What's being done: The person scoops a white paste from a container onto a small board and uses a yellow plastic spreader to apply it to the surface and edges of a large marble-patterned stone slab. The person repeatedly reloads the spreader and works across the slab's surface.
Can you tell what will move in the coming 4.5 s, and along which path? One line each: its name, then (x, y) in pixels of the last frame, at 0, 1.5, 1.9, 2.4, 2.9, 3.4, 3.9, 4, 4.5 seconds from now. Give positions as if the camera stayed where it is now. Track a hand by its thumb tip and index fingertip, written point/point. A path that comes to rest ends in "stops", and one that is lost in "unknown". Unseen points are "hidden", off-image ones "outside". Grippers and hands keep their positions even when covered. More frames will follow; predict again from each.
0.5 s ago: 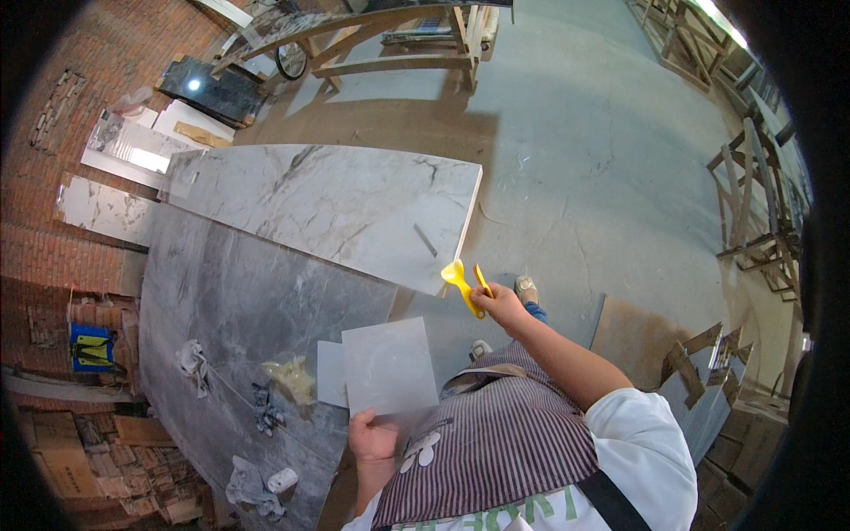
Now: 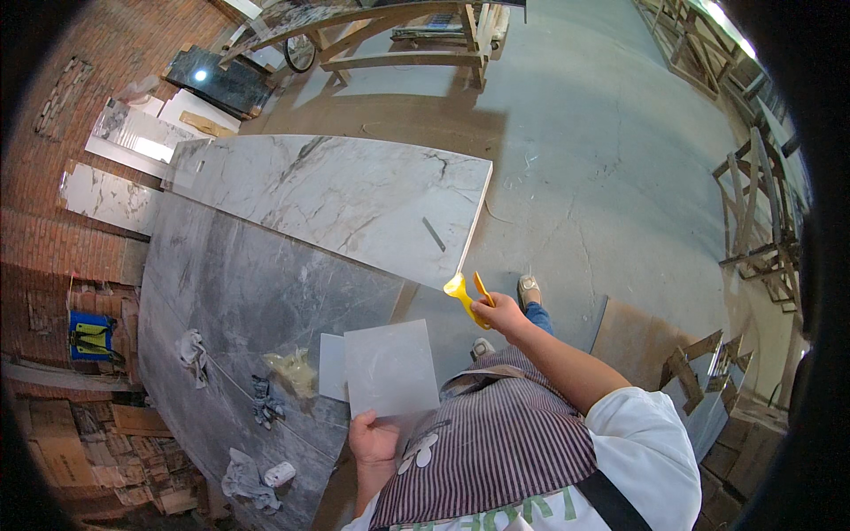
small gray square mixing board: (392, 370) (383, 355) (382, 359) (381, 359) (378, 358) (377, 369) (378, 384) stops
yellow plastic spreader: (464, 297) (408, 372) (405, 378) (403, 378) (400, 377) (399, 387) (402, 399) stops
slim orange-yellow utility knife: (482, 289) (497, 244) (482, 229) (462, 262) (451, 293) (475, 299) (472, 275) (469, 274) (465, 277)
left hand: (368, 413)/(368, 382) (367, 401)/(370, 369) (365, 407)/(368, 372) (364, 405)/(366, 372) (359, 402)/(362, 371) (357, 415)/(360, 384) (366, 432)/(363, 399) stops
right hand: (471, 305)/(474, 310) (505, 260)/(506, 252) (487, 243)/(487, 222) (458, 286)/(471, 258) (446, 325)/(455, 299) (493, 309)/(489, 302) (480, 273)/(487, 261) (477, 273)/(483, 260) (472, 274)/(479, 262)

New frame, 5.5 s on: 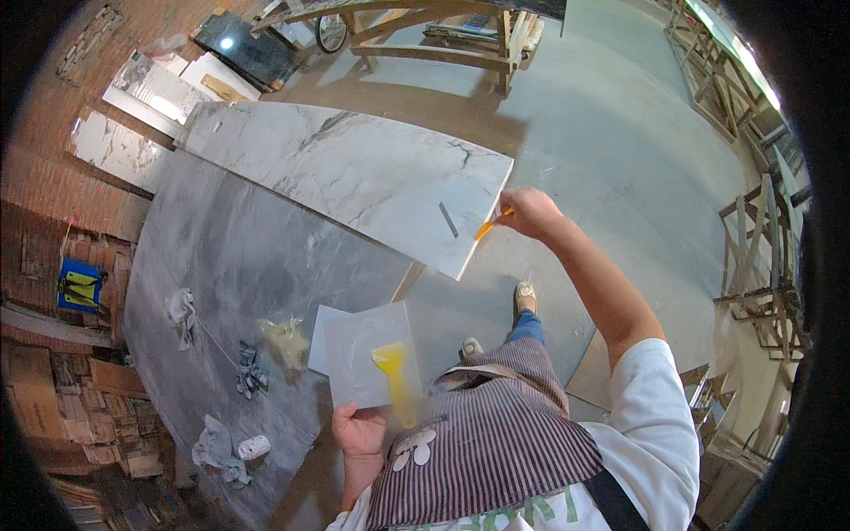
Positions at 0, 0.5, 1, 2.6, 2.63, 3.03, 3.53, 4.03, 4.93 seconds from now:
small gray square mixing board: (372, 357) (374, 348) (473, 269) (698, 119) (700, 119) (714, 108) (735, 101) (762, 115) hidden
yellow plastic spreader: (394, 378) (395, 373) (502, 292) (710, 132) (711, 133) (715, 113) (743, 107) (761, 118) hidden
slim orange-yellow utility knife: (491, 224) (536, 338) (557, 316) (722, 148) (723, 149) (725, 126) (750, 119) (766, 128) hidden
left hand: (350, 407)/(352, 372) (351, 398)/(354, 361) (461, 323)/(451, 285) (681, 108)/(682, 109) (684, 106)/(685, 108) (703, 98)/(702, 101) (729, 92)/(729, 97) (755, 101)/(757, 108) unknown
right hand: (498, 223)/(508, 213) (528, 342)/(538, 342) (537, 325)/(540, 325) (715, 140)/(708, 148) (717, 139)/(711, 147) (722, 119)/(717, 126) (748, 113)/(743, 114) (763, 120)/(760, 122) unknown

